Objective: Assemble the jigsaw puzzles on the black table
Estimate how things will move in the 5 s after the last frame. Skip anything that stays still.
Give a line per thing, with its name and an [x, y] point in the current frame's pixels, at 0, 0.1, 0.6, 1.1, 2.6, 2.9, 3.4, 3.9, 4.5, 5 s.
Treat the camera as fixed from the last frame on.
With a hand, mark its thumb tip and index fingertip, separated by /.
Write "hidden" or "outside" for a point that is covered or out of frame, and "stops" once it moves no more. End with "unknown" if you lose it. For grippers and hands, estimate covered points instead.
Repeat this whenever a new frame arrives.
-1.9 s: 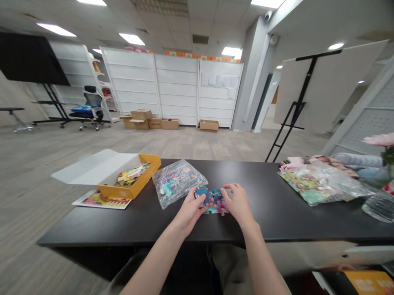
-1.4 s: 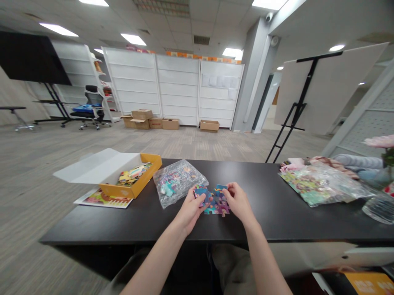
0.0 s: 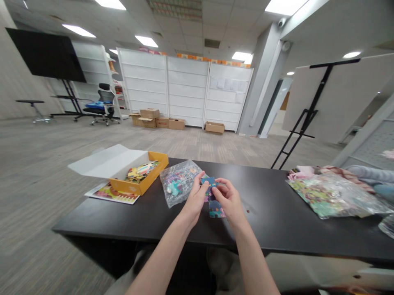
stack of blue and purple puzzle pieces: [209, 187] [207, 184] [209, 189] [192, 190] hidden hidden hidden hidden hidden hidden
bunch of blue and teal puzzle pieces: [215, 211] [215, 211] [215, 211] [215, 211] [218, 205] [217, 213] [213, 213] [212, 209] [217, 203] [213, 194]
pink puzzle piece: [228, 212] [228, 212] [228, 212] [228, 212] [230, 206] [228, 202] [221, 204] [226, 200] [221, 198] [216, 194]
left hand: [208, 180]/[205, 172] [204, 178]/[201, 169] [181, 190]/[184, 191] [190, 186]/[192, 185] [220, 220]/[219, 214] [221, 228]/[218, 221] [217, 225]/[212, 214] [212, 216]/[213, 202] [225, 208]/[222, 196] [217, 197]/[210, 189]
right hand: [213, 187]/[215, 182] [212, 185]/[214, 179] [213, 187]/[216, 183] [190, 189]/[190, 187] [230, 203]/[233, 202] [228, 200]/[232, 199] [221, 204]/[225, 202] [226, 196]/[228, 191] [221, 194]/[224, 193] [220, 196]/[220, 195]

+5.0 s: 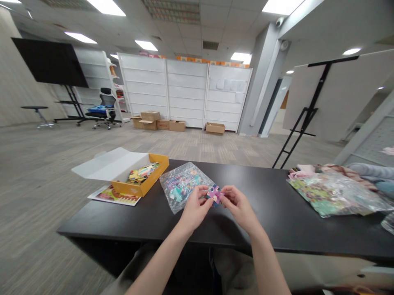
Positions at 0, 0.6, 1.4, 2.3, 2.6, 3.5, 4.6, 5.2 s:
clear bag of blue and purple puzzle pieces: [185, 185] [187, 182] [184, 181] [182, 182] [182, 182] [186, 184] [211, 180] [233, 173]
bunch of blue and teal puzzle pieces: [212, 194] [216, 197] [192, 195] hidden hidden hidden hidden hidden
left hand: [217, 198]/[210, 189] [189, 202]/[193, 194] [181, 196]/[186, 178] [181, 210]/[185, 209] [183, 207]/[188, 206] [184, 211]/[190, 206] [213, 186]/[213, 182] [200, 190]/[202, 177]
right hand: [220, 197]/[220, 196] [225, 195]/[220, 197] [198, 198]/[196, 191] [192, 187]/[198, 192] [194, 190]/[198, 192] unknown

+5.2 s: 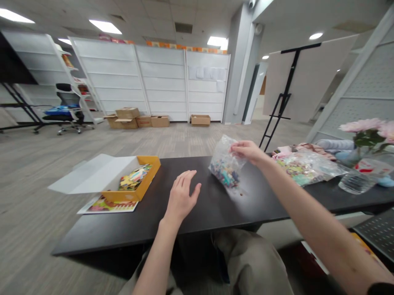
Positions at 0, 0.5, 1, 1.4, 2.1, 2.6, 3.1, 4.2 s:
clear bag of blue and purple puzzle pieces: [227, 164] [268, 154] [303, 162] [296, 166] stops
yellow puzzle box with white lid: [129, 179] [129, 179] [129, 179] [131, 178] [163, 170] [195, 181] [203, 181] [178, 174]
bunch of yellow and pink puzzle pieces: hidden hidden hidden hidden hidden [199, 180] [198, 183] [169, 178]
left hand: [198, 184]/[197, 172] [185, 188]/[185, 175] [175, 183]/[177, 173] [141, 192]/[136, 187] [157, 191]/[159, 191] [186, 200]/[188, 201] [189, 201]/[191, 199] [166, 193]/[166, 196]
right hand: [228, 149]/[232, 150] [280, 142]/[278, 142] [315, 150]/[315, 150] [311, 147]/[323, 137] [208, 171]/[207, 173] [203, 176]/[204, 175] [199, 180]/[201, 176] [171, 182]/[179, 174]

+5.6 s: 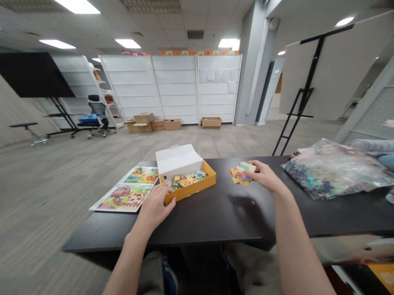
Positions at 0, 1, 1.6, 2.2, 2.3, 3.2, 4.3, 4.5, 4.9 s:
yellow puzzle box with white lid: [186, 179] hidden [192, 183] [191, 187] [192, 187] [168, 179] [186, 184] [189, 187] [191, 186]
bunch of yellow and pink puzzle pieces: [242, 174] [241, 189] stops
bunch of blue and green puzzle pieces: hidden hidden hidden hidden hidden [225, 174] [216, 203] stops
bunch of orange and yellow puzzle pieces: hidden hidden hidden hidden hidden [173, 186] [185, 190] [186, 193] [188, 194]
teal, cream and red puzzle piece: [246, 167] hidden [247, 182] stops
right hand: [242, 172]/[243, 166] [230, 173]/[227, 170] [210, 175]/[209, 171] [211, 190]/[206, 180] [211, 191]/[204, 181] [226, 174]/[228, 168] [206, 182]/[197, 174] [209, 183]/[198, 174] [201, 190]/[189, 184]

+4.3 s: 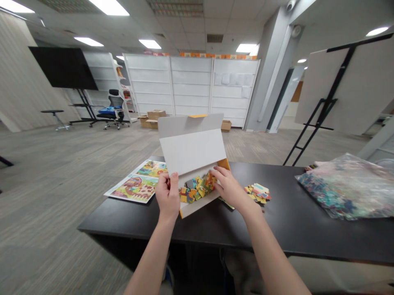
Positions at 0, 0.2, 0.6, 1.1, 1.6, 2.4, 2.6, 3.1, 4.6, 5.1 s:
yellow puzzle box with white lid: [199, 182] [202, 186] [204, 185] [205, 186] [199, 183] [205, 182] [204, 182] [207, 183] [157, 179] [158, 179]
bunch of orange and yellow puzzle pieces: [197, 188] [199, 192] [198, 193] [198, 194] [200, 188] [196, 193] [194, 194] [196, 199] [208, 189] [205, 191]
left hand: [175, 173]/[174, 183] [178, 174]/[176, 185] [180, 175]/[178, 185] [180, 176]/[178, 186] [176, 174]/[174, 184] [182, 176]/[182, 185] [180, 177]/[181, 184] [184, 178]/[184, 186] [135, 177]/[135, 179] unknown
right hand: [217, 183]/[208, 174] [219, 184]/[209, 174] [211, 190]/[200, 183] [210, 193]/[202, 188] [217, 183]/[214, 179] [202, 197]/[198, 193] [200, 198]/[195, 193] [198, 203]/[192, 195] [207, 187]/[207, 178] [205, 186]/[204, 182]

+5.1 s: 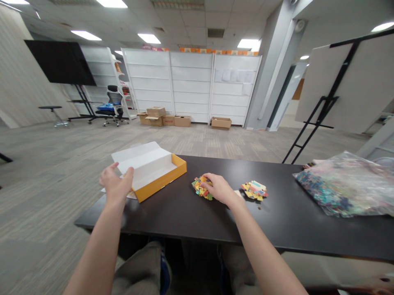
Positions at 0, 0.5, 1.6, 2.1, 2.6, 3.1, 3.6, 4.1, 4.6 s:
bunch of yellow and pink puzzle pieces: [254, 191] [254, 191] [250, 186] [252, 188] [256, 192] [250, 189] [242, 194] [245, 191] [236, 195]
bunch of blue and green puzzle pieces: [237, 195] [237, 195] [237, 195] [237, 195] [240, 199] [219, 180] [215, 179] stops
bunch of orange and yellow puzzle pieces: [202, 188] [199, 190] [204, 191] [194, 185] [190, 183] stops
teal, cream and red puzzle piece: [257, 186] [257, 186] [255, 182] [255, 183] [254, 186] [249, 185] [242, 185] [255, 181] [253, 186]
right hand: [202, 183]/[201, 179] [200, 187]/[200, 183] [251, 183]/[250, 180] [248, 186]/[255, 178] [250, 194]/[250, 184] [244, 194]/[244, 185] [238, 194]/[237, 184] [256, 182]/[253, 173] [259, 185]/[255, 180]

